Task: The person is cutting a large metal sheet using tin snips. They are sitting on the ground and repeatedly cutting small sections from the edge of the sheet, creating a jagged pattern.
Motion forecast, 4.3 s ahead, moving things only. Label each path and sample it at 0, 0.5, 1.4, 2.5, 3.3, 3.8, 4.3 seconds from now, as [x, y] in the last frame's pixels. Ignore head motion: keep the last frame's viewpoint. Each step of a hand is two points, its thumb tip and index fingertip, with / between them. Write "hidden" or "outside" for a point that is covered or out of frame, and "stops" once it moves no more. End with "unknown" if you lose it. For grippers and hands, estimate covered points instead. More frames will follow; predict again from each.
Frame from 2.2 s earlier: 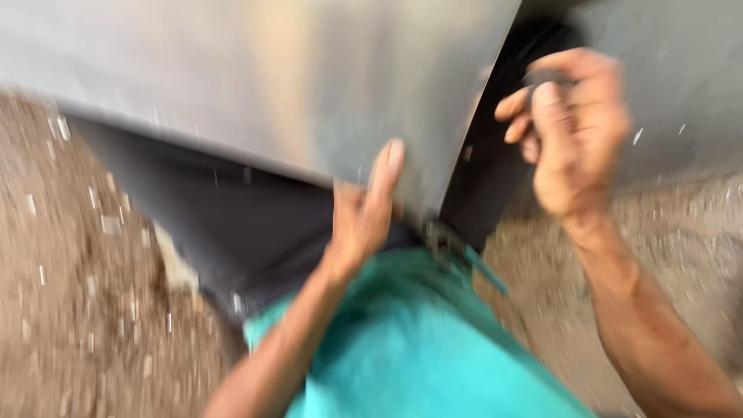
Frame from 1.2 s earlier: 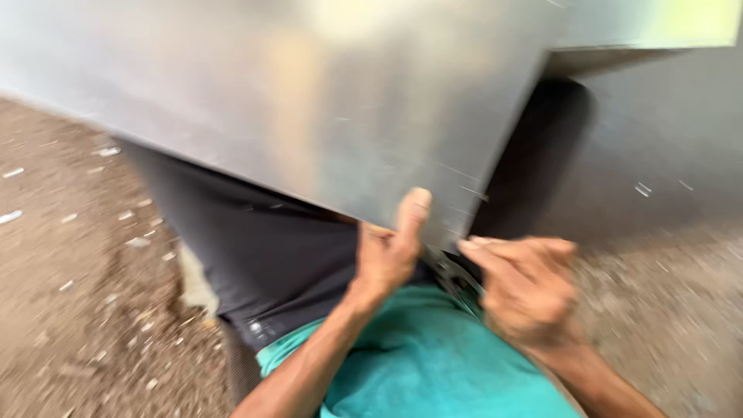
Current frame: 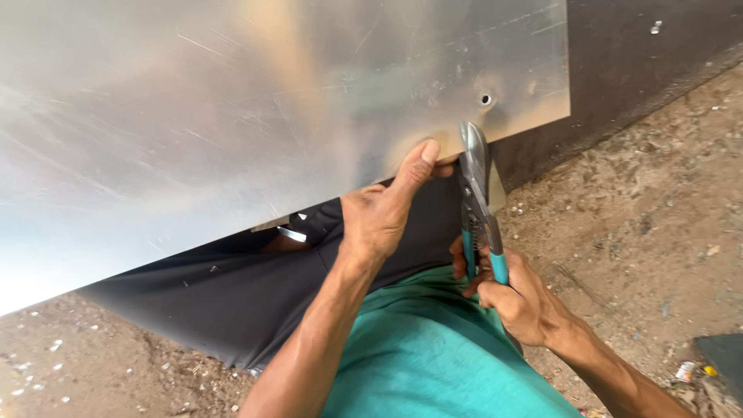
large metal sheet with notched corner: [273, 110] [210, 137] outside outside outside outside outside
tin snips with teal handles: [478, 209] [458, 222] [169, 330] [101, 326] [282, 250] [122, 332] [169, 274]
left hand: [427, 155]/[432, 143] [402, 157]/[409, 143] [80, 350]/[103, 336] [57, 363]/[80, 364] [88, 350]/[114, 331] outside/[16, 391] outside/[13, 395]
right hand: [487, 289]/[461, 261] [466, 285]/[455, 278] [278, 337]/[265, 308] [208, 331]/[218, 311] [359, 241]/[348, 238] [238, 288]/[228, 275] [274, 232]/[270, 229]

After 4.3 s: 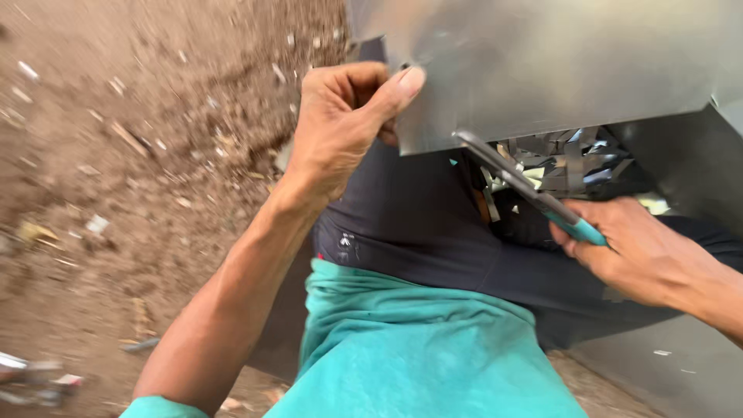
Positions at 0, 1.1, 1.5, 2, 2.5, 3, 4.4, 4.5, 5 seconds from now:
large metal sheet with notched corner: [551, 64] [732, 202] [672, 161] [635, 116] [661, 67] outside hidden hidden hidden
tin snips with teal handles: [528, 192] [573, 334] [574, 304] [557, 252] [556, 301] [534, 306] hidden hidden [497, 358]
left hand: [416, 85]/[409, 115] [741, 311]/[741, 303] [696, 282]/[697, 277] [563, 191]/[567, 173] [607, 232]/[580, 215] [571, 310]/[580, 278] [718, 339]/[697, 333] [651, 326]/[634, 327] [585, 244]/[575, 241]
right hand: [582, 259]/[565, 247] [609, 370]/[603, 341] [580, 336]/[573, 322] [584, 317]/[569, 294] [544, 271]/[543, 266] [561, 276]/[559, 272] outside outside outside

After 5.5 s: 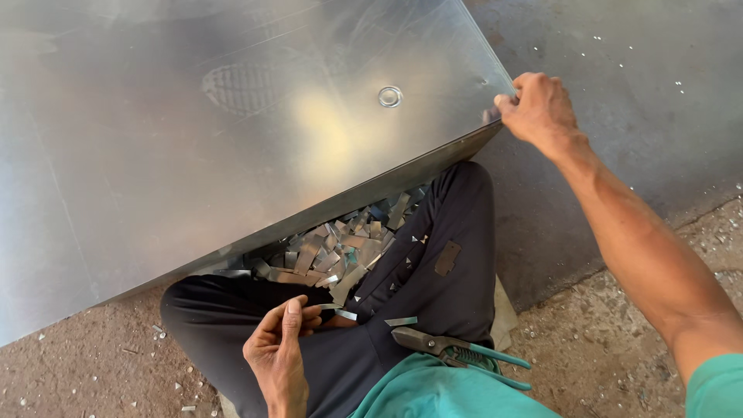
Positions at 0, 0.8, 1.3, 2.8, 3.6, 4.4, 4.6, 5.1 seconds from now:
large metal sheet with ring dimple: [221, 128] [294, 160] [338, 142] [347, 217] [343, 227] [350, 228] [358, 228] [330, 237]
small dark metal template: [447, 258] [447, 258] [545, 223] [544, 225] [507, 248] [490, 240] [487, 232] [500, 257]
left hand: [297, 305]/[305, 299] [379, 217]/[385, 176] [373, 209]/[393, 190] [408, 246]/[461, 211] [426, 259]/[461, 212] [428, 246]/[473, 203] [451, 252]/[483, 202] [441, 288]/[464, 239]
right hand: [502, 105]/[517, 99] [475, 269]/[459, 248] [523, 256]/[522, 240] [568, 239]/[555, 232] [517, 257]/[518, 250] [487, 265]/[492, 256] [483, 267]/[486, 269] [517, 268]/[518, 258]

